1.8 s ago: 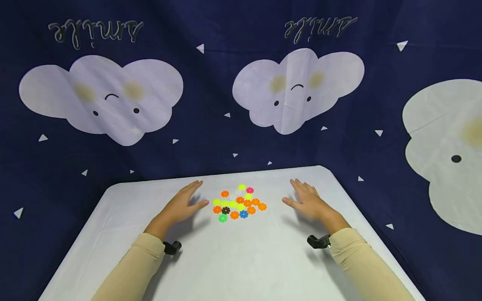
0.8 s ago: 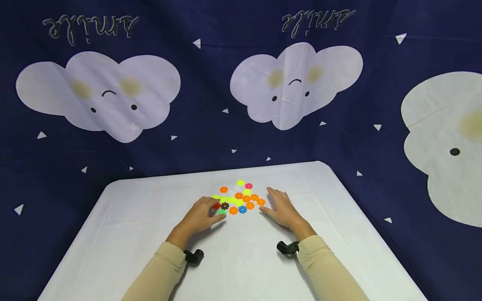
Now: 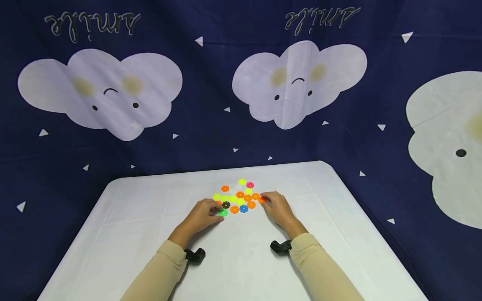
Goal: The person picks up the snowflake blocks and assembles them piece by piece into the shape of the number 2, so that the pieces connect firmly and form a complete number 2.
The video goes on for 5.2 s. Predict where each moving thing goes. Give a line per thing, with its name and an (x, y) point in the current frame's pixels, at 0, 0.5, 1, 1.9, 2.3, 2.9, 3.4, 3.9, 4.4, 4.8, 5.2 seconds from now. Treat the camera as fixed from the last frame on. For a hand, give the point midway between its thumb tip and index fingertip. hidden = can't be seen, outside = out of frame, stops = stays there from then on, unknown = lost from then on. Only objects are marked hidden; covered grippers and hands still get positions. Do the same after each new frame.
green snowflake block: (224, 212) (225, 214) (225, 213) (230, 213) (235, 206) (240, 204) (240, 209) (239, 209) (237, 207) (234, 199) (223, 195)
orange snowflake block: (263, 201) (263, 202) (263, 204) (254, 207) (250, 206) (246, 207) (246, 212) (244, 213) (245, 211) (241, 204) (229, 198)
left hand: (224, 215) (225, 213) (226, 214) (232, 212) (236, 205) (239, 205) (240, 209) (239, 211) (241, 209) (241, 204) (230, 198)
right hand: (262, 200) (262, 202) (262, 205) (257, 208) (253, 207) (249, 209) (248, 213) (247, 214) (247, 212) (247, 209) (253, 206)

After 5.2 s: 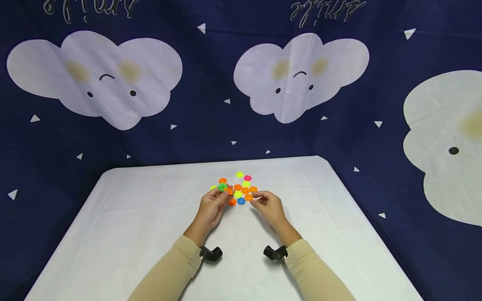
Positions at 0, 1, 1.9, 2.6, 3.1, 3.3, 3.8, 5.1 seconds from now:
blue snowflake block: (241, 201) (242, 201) (241, 196) (238, 199) (238, 201) (238, 201) (239, 199) (232, 193)
left hand: (229, 190) (228, 191) (229, 192) (232, 195) (233, 197) (233, 198) (235, 198) (230, 193)
right hand: (252, 198) (241, 201) (243, 196) (239, 199) (238, 200) (239, 200) (241, 197) (256, 194)

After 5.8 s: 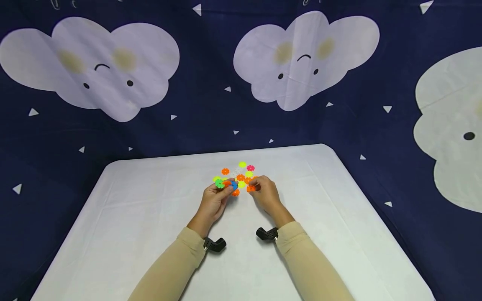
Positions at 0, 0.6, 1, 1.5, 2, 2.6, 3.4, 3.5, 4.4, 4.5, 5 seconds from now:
orange snowflake block: (251, 189) (245, 189) (240, 190) (240, 191) (239, 192) (239, 192) (240, 191) (240, 191) (239, 189) (239, 189) (234, 186)
right hand: (250, 189) (246, 188) (242, 190) (241, 191) (241, 191) (241, 192) (240, 191) (240, 191) (241, 190) (242, 190) (246, 189)

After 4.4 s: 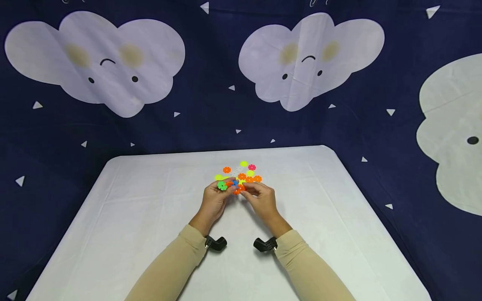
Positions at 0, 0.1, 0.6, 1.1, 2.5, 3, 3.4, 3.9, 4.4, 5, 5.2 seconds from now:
green snowflake block: (222, 186) (221, 186) (218, 182) (216, 182) (215, 182) (215, 182) (216, 184) (215, 183) (213, 193) (213, 188) (211, 188)
orange snowflake block: (229, 183) (228, 183) (225, 180) (223, 179) (221, 179) (222, 180) (223, 181) (222, 180) (219, 189) (216, 184) (215, 184)
blue snowflake block: (236, 183) (235, 183) (231, 179) (229, 178) (227, 178) (229, 178) (229, 179) (229, 179) (225, 187) (220, 183) (219, 182)
orange snowflake block: (241, 187) (241, 187) (236, 184) (234, 183) (234, 182) (235, 183) (236, 184) (235, 183) (232, 187) (228, 182) (227, 182)
right hand: (243, 189) (244, 189) (248, 188) (236, 193) (245, 188) (243, 189) (243, 188) (243, 188) (241, 190) (254, 182) (263, 180)

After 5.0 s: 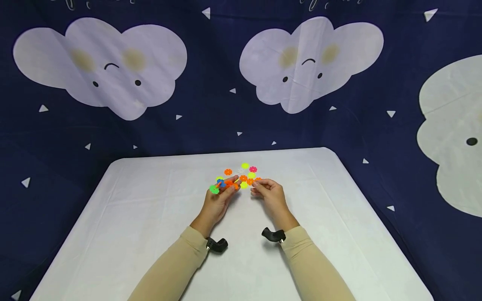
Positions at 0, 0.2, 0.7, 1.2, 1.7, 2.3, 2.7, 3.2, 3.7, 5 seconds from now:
orange snowflake block: (258, 180) (258, 180) (259, 181) (260, 184) (253, 188) (243, 190) (241, 188) (242, 189) (242, 188) (235, 185)
right hand: (255, 183) (264, 181) (259, 180) (257, 182) (254, 189) (244, 190) (244, 189) (243, 190) (243, 189) (253, 174)

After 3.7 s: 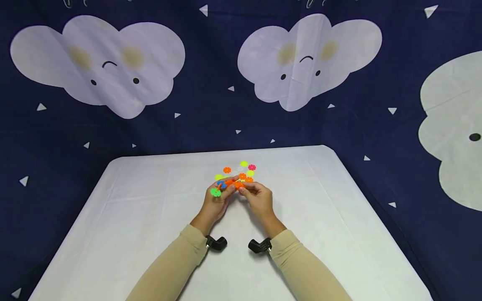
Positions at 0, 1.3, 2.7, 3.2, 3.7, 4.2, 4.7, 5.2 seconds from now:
green snowflake block: (215, 192) (206, 184) (207, 189) (209, 190) (210, 192) (210, 192) (210, 191) (215, 211)
orange snowflake block: (218, 188) (210, 181) (212, 184) (212, 185) (213, 186) (214, 186) (214, 186) (216, 203)
blue snowflake block: (221, 185) (215, 177) (215, 180) (216, 180) (215, 181) (216, 181) (216, 181) (215, 196)
orange snowflake block: (229, 182) (222, 177) (223, 178) (224, 178) (224, 179) (224, 179) (224, 179) (220, 188)
orange snowflake block: (235, 184) (229, 179) (230, 179) (230, 179) (230, 179) (231, 179) (231, 180) (225, 187)
yellow snowflake block: (250, 174) (249, 173) (243, 186) stops
right hand: (241, 187) (252, 173) (244, 187) stops

